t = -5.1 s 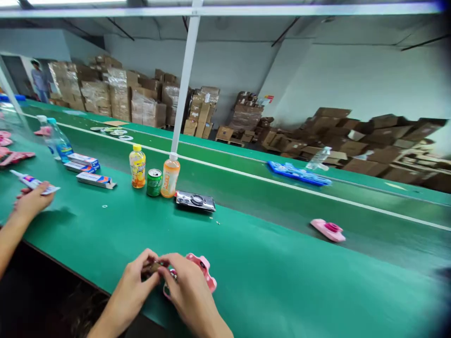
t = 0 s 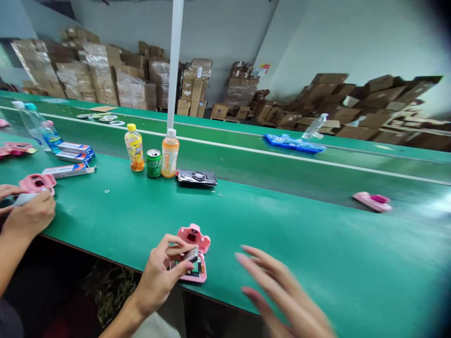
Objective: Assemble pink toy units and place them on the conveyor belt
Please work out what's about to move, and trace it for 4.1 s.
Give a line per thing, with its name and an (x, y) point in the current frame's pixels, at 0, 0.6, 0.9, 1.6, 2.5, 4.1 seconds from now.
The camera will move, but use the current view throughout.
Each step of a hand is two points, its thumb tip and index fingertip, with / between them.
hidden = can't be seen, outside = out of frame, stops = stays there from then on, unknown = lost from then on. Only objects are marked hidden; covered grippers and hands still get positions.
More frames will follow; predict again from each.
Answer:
pink toy camera: (192, 255) (192, 255) (194, 256) (194, 258) (189, 256) (176, 235)
small silver battery: (190, 255) (194, 252) (193, 260) (190, 265) (195, 267) (167, 237)
left hand: (197, 260)/(189, 251) (193, 258)/(190, 237) (181, 257)/(190, 249) (182, 265)/(188, 260) (183, 276)/(192, 265) (158, 215)/(174, 219)
right hand: (255, 286)/(240, 265) (202, 253)/(189, 251) (207, 264)/(194, 262) (203, 275)/(193, 261) (180, 221)/(199, 228) (191, 228)/(185, 230)

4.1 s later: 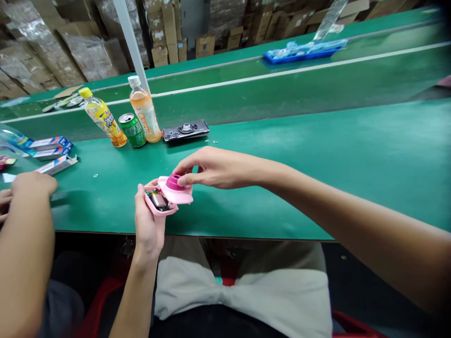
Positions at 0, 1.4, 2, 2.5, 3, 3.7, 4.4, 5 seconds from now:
pink toy camera: (167, 194) (183, 177) (186, 194) (221, 141) (245, 105) stops
pink toy camera: (20, 187) (20, 187) (20, 187) (80, 188) (158, 202) stops
small silver battery: hidden (68, 199) (68, 199) (68, 199) (68, 199) (136, 193) (134, 191) (122, 184)
left hand: (142, 181)/(162, 180) (193, 175)/(188, 166) (181, 191)/(177, 175) (99, 185)/(84, 183) (140, 204)/(131, 193) (138, 190)/(144, 188) (141, 185)/(149, 182) (127, 181)/(135, 179)
right hand: (176, 182)/(173, 187) (185, 187)/(186, 186) (190, 200)/(191, 194) unknown

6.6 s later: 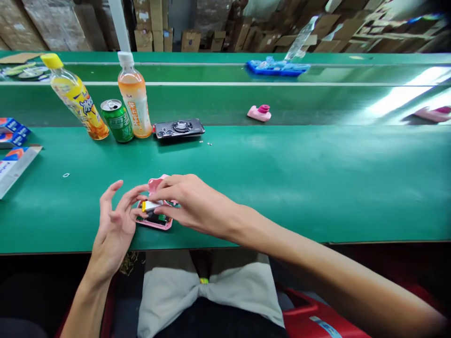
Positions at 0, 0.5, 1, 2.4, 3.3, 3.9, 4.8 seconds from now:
pink toy camera: (156, 207) (165, 203) (168, 205) (169, 211) (161, 221) (153, 186) (207, 187)
small silver battery: (150, 206) (165, 220) (170, 216) (172, 218) hidden hidden hidden
left hand: (126, 205)/(124, 184) (155, 216)/(160, 204) (153, 221)/(162, 212) (161, 232)/(169, 219) (122, 193)/(137, 176) (123, 173)/(138, 163) (166, 168)/(167, 161)
right hand: (152, 211)/(149, 212) (177, 225)/(166, 221) (179, 218)/(170, 222) (118, 163)/(141, 164) (169, 195)/(139, 209) (146, 189)/(165, 188) (193, 190)/(199, 185)

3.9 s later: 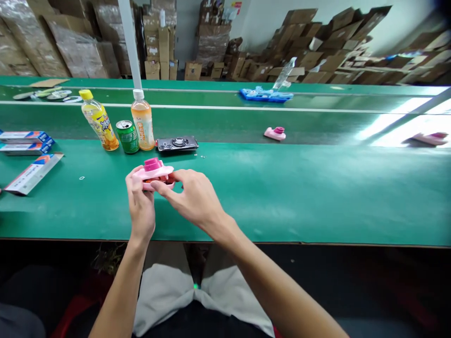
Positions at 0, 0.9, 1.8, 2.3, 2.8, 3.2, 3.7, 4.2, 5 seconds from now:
pink toy camera: (155, 175) (181, 170) (242, 117) (246, 120) stops
pink toy camera: outside outside outside outside outside outside outside (99, 181) (185, 208)
small silver battery: hidden hidden hidden hidden hidden hidden (48, 207) (88, 203) (159, 198)
yellow adhesive backing paper: hidden hidden hidden hidden hidden hidden (47, 206) (87, 203) (158, 197)
left hand: (134, 171)/(145, 166) (165, 170)/(166, 166) (156, 209)/(149, 192) (156, 203)/(152, 195) (184, 196)/(185, 186) (203, 170)/(208, 170) (166, 162)/(169, 150) (131, 191)/(117, 172) (171, 200)/(170, 200)
right hand: (150, 183)/(164, 186) (183, 186)/(189, 184) (231, 131)/(234, 130) (230, 148)/(231, 143) (208, 231)/(196, 218) (203, 189)/(195, 190) (209, 170)/(213, 180) (187, 171)/(184, 170) (170, 199)/(165, 196)

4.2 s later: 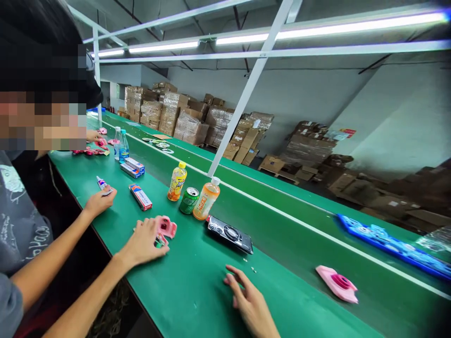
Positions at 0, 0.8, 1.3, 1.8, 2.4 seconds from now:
pink toy camera: (162, 232) (210, 323) stops
small silver battery: (145, 241) (194, 287) (193, 290) (192, 281) (188, 282)
yellow adhesive backing paper: (145, 240) (195, 286) (193, 289) outside hidden
left hand: (167, 247)/(168, 223) (199, 296)/(196, 293) (202, 296)/(192, 294) (197, 293)/(195, 276) (188, 276)/(190, 266)
right hand: (227, 274)/(223, 268) (198, 292)/(193, 283) (200, 288)/(196, 290) (201, 299)/(193, 300) unknown

